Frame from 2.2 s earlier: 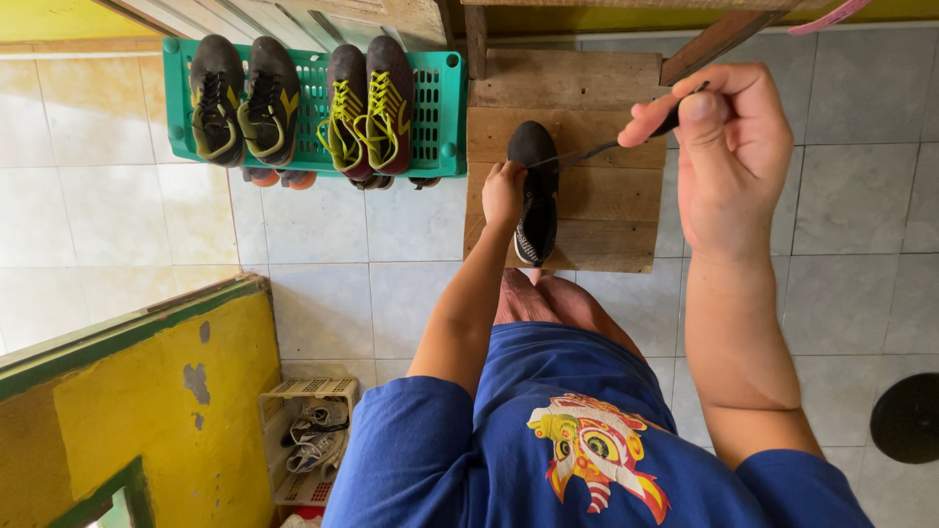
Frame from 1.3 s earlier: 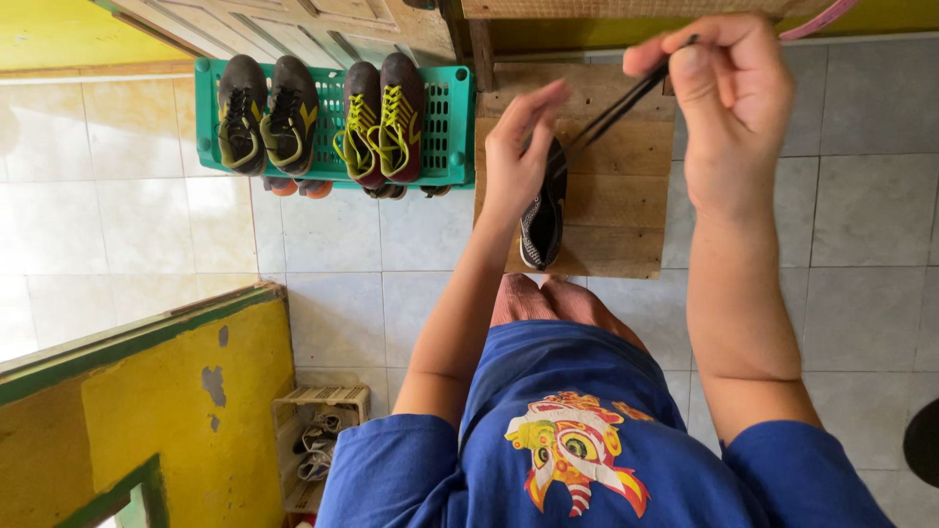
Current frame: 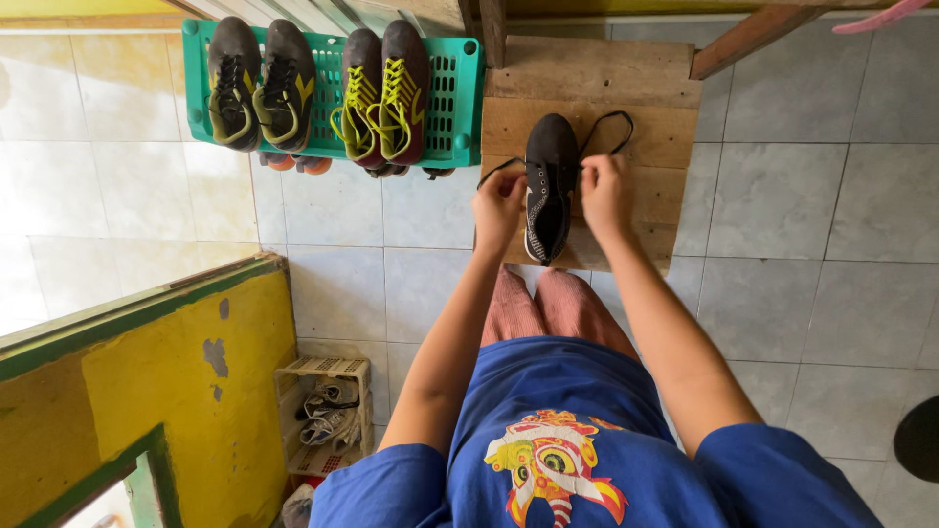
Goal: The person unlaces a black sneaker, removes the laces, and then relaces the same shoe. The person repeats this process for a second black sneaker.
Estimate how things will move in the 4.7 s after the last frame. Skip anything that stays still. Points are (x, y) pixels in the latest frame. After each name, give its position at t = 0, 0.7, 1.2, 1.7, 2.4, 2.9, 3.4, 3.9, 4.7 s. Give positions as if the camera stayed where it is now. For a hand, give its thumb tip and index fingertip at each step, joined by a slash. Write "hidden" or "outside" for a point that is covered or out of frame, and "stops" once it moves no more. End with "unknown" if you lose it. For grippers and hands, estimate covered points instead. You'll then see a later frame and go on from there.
black sneaker: (549, 188) (543, 171) (545, 172) (547, 173) (545, 171) (540, 170) stops
left hand: (523, 178)/(522, 174) (550, 178)/(547, 179) (549, 178)/(546, 180) (551, 181)/(549, 181) (545, 197)/(532, 186) (530, 201)/(529, 177) stops
right hand: (583, 169)/(587, 161) (566, 183)/(564, 175) (565, 184)/(562, 175) (566, 186)/(562, 178) (580, 173)/(586, 172) (576, 182)/(580, 180) (568, 183)/(572, 182) stops

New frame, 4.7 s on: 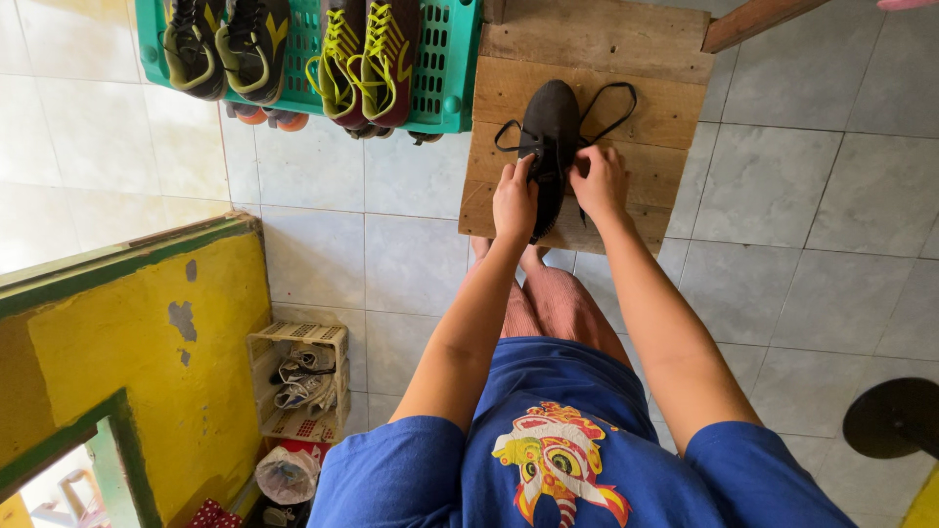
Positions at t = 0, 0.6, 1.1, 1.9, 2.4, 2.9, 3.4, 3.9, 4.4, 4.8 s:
black shoelace: (582, 141) (582, 142) (584, 143) (584, 142) (584, 142) (583, 141) (586, 141) (587, 141) (591, 158) (577, 150)
left hand: (531, 182)/(532, 156) (530, 181)/(531, 155) (529, 182)/(530, 155) (528, 181)/(529, 156) (527, 182)/(529, 156) (527, 181)/(528, 155) (529, 180)/(529, 156) (529, 182)/(527, 156) (561, 182)/(553, 172) (556, 193)/(557, 204)
right hand: (574, 170)/(581, 162) (576, 176)/(584, 165) (582, 188)/(588, 182) (578, 181)/(582, 178) (574, 177)/(579, 172) (572, 171)/(576, 168) (572, 169)/(577, 167) (598, 162)/(614, 161) (610, 152)/(610, 147) (566, 191)/(560, 179)

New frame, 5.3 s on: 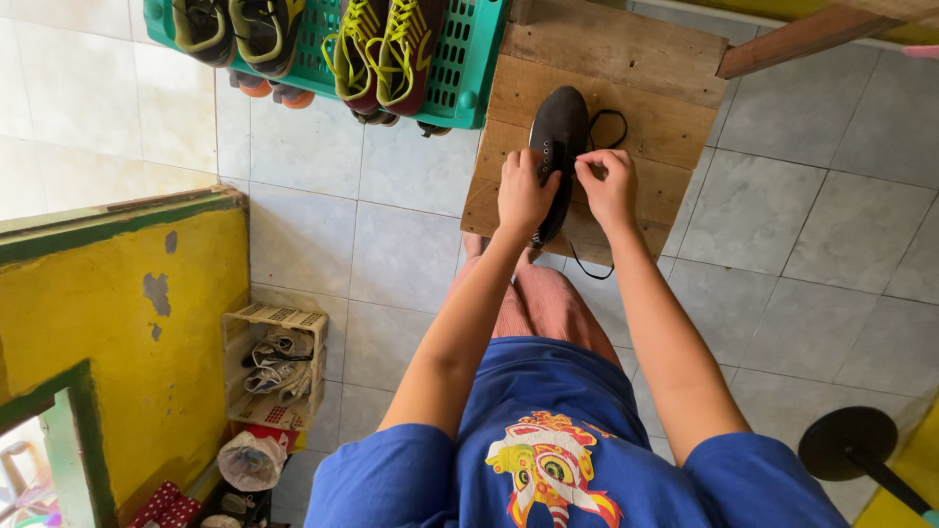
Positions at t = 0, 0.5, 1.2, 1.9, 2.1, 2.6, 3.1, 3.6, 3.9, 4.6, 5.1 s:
black shoelace: (593, 150) (597, 148) (597, 151) (596, 154) (587, 153) (587, 155) (566, 154) (546, 158) (559, 159) (561, 157) (572, 156)
left hand: (553, 173)/(539, 161) (540, 164)/(541, 155) (541, 155)/(538, 153) (540, 159)/(538, 147) (518, 165)/(511, 160) (541, 158)/(530, 149) (531, 164)/(525, 154) (500, 179)/(492, 175) (541, 160)/(536, 153) (540, 159)/(534, 149) (557, 151)/(554, 143)
right hand: (580, 165)/(583, 161) (557, 161)/(561, 162) (554, 161)/(558, 158) (560, 191)/(580, 181) (561, 190)/(578, 182) (566, 189)/(582, 182) (568, 191)/(582, 182) (569, 190)/(584, 182) (569, 190)/(584, 182) (571, 190)/(585, 182) (574, 179)/(596, 167)

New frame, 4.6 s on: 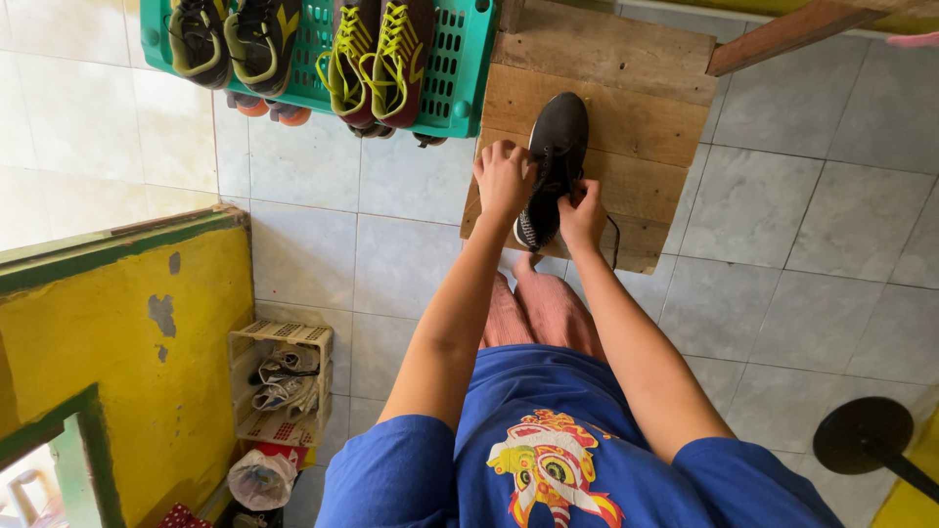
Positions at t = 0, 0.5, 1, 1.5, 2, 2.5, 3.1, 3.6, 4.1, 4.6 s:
black shoelace: (552, 161) (563, 160) (551, 159) (549, 160) (560, 163) (572, 162) (560, 163) (549, 176) (574, 183) (558, 194)
left hand: (531, 164)/(525, 154) (548, 155)/(544, 147) (533, 163)/(529, 153) (528, 166)/(524, 158) (541, 159)/(538, 160) (536, 167)/(529, 156) (532, 168)/(519, 139) (521, 140)/(552, 138) (473, 139)/(494, 138) (576, 212)/(584, 198)
right hand: (564, 193)/(577, 185) (566, 183)/(587, 169) (568, 186)/(586, 169) (567, 188)/(589, 170) (580, 175)/(586, 160) (595, 174)/(602, 164) (581, 200)/(583, 188) (567, 194)/(556, 184) (648, 212)/(644, 201) (582, 211)/(585, 209)

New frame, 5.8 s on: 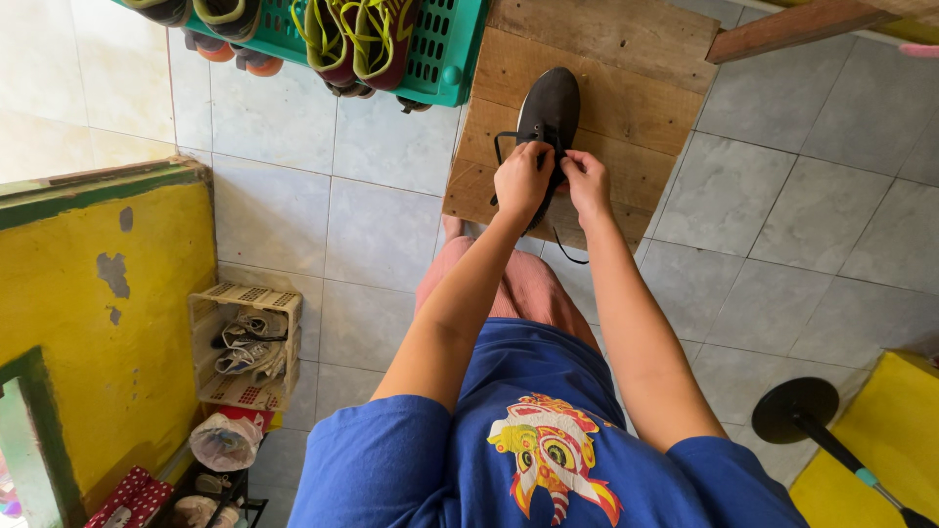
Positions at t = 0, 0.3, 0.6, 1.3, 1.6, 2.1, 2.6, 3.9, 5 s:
black shoelace: (546, 150) (546, 150) (545, 149) (530, 153) (540, 153) (540, 151) (543, 150) (559, 168) (566, 178)
left hand: (551, 151)/(546, 150) (551, 153)/(545, 153) (551, 153)/(546, 154) (529, 178)/(521, 168) (524, 178)/(518, 166) (524, 178)/(519, 166) (525, 179)/(519, 166) (529, 166)/(520, 158) (528, 166)/(520, 158)
right hand: (565, 158)/(562, 154) (565, 159)/(562, 155) (567, 154)/(561, 152) (564, 160)/(569, 152) (579, 168)/(583, 167) (572, 168)/(576, 167) (568, 163)/(574, 164) (570, 168)/(576, 162) (575, 183)/(579, 178)

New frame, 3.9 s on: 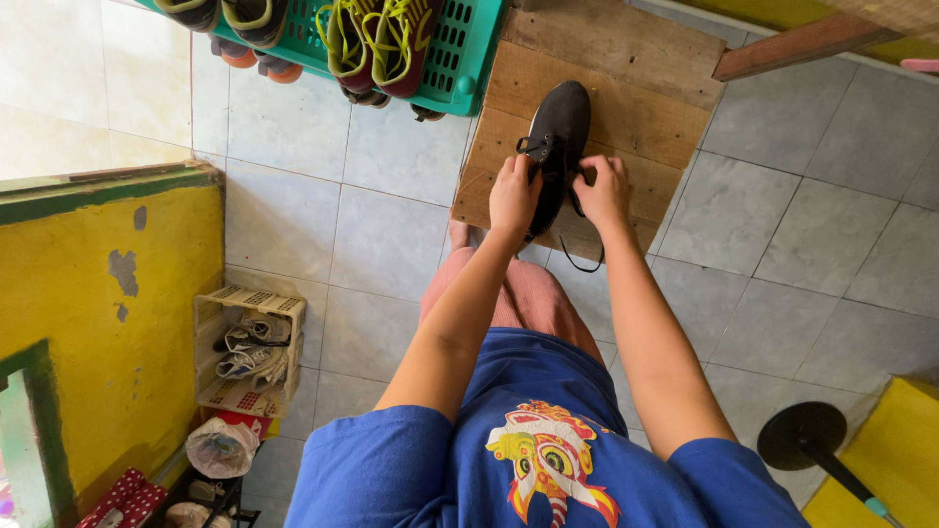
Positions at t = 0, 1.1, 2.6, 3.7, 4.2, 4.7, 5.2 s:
black shoelace: (568, 176) (575, 185) (585, 176) (614, 157) (596, 174) (607, 182) (635, 151)
left hand: (539, 172)/(530, 164) (538, 172)/(530, 164) (543, 173)/(528, 171) (536, 177)/(530, 172) (535, 181)/(531, 175) (596, 234)/(611, 214) (572, 272)/(579, 230)
right hand: (579, 176)/(584, 170) (583, 191)/(587, 186) (578, 212)/(588, 207) (744, 124)/(751, 129) (579, 216)/(593, 207) (646, 210)/(652, 211) (843, 115)/(847, 118)

